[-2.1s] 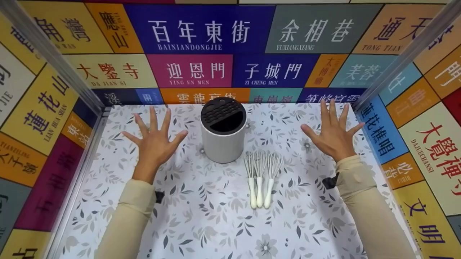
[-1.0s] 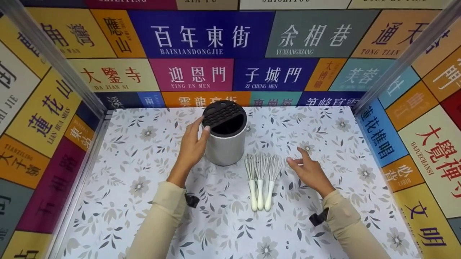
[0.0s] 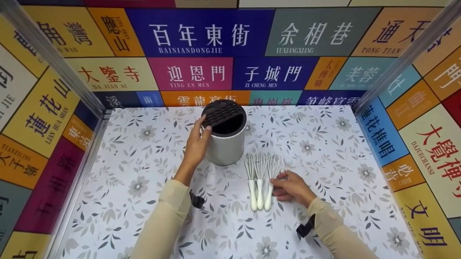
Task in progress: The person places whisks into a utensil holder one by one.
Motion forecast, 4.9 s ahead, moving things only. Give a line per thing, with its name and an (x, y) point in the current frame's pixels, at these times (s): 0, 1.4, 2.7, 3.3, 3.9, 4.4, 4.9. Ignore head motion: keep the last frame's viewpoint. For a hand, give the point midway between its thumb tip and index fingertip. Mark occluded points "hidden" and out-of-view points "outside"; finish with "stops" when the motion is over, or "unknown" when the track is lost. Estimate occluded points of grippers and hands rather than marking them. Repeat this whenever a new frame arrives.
wire whisk with white handle: (271, 182) (275, 174) (265, 146) (261, 125) (258, 100) (255, 93) (245, 101)
right hand: (278, 175) (279, 170) (269, 143) (264, 124) (261, 100) (256, 94) (248, 102)

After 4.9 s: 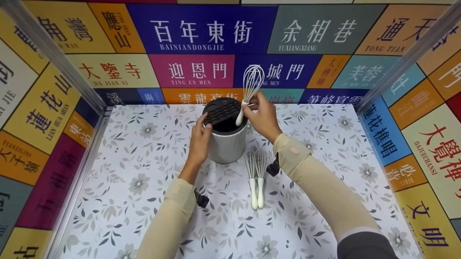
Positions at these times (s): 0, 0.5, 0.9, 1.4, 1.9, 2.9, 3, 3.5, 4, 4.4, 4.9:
wire whisk with white handle: (246, 99) (245, 103) (241, 107) (240, 115) (239, 118) (227, 126) stops
right hand: (250, 100) (249, 102) (249, 103) (251, 100) (248, 105) (251, 118) (253, 119) (269, 128) (273, 145) (272, 160) (268, 173)

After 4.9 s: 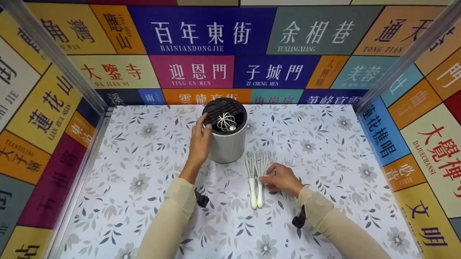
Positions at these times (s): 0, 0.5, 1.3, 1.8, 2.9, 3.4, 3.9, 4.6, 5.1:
wire whisk with white handle: (260, 178) (260, 178) (262, 178) (262, 174) (259, 149) (254, 131) (253, 108) (252, 93) (245, 103)
right hand: (267, 173) (264, 176) (265, 174) (266, 171) (264, 144) (258, 126) (258, 105) (255, 92) (251, 100)

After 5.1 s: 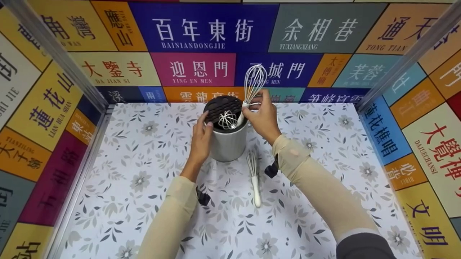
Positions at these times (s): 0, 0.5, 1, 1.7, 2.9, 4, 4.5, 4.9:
wire whisk with white handle: (247, 101) (245, 101) (244, 106) (240, 111) (238, 113) stops
right hand: (253, 98) (254, 92) (252, 93) (246, 95) (248, 106) (265, 147) (259, 166) (257, 173)

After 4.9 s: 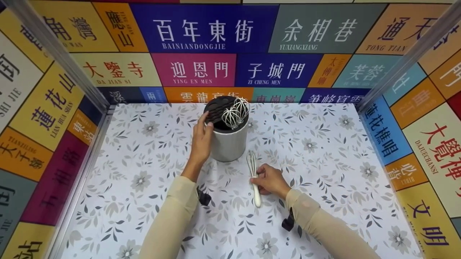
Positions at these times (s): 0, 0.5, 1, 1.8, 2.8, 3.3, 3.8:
wire whisk with white handle: (255, 178) (251, 178) (248, 170) (247, 132) (218, 110) (217, 114) (218, 120)
right hand: (257, 173) (255, 173) (251, 165) (250, 129) (222, 103) stops

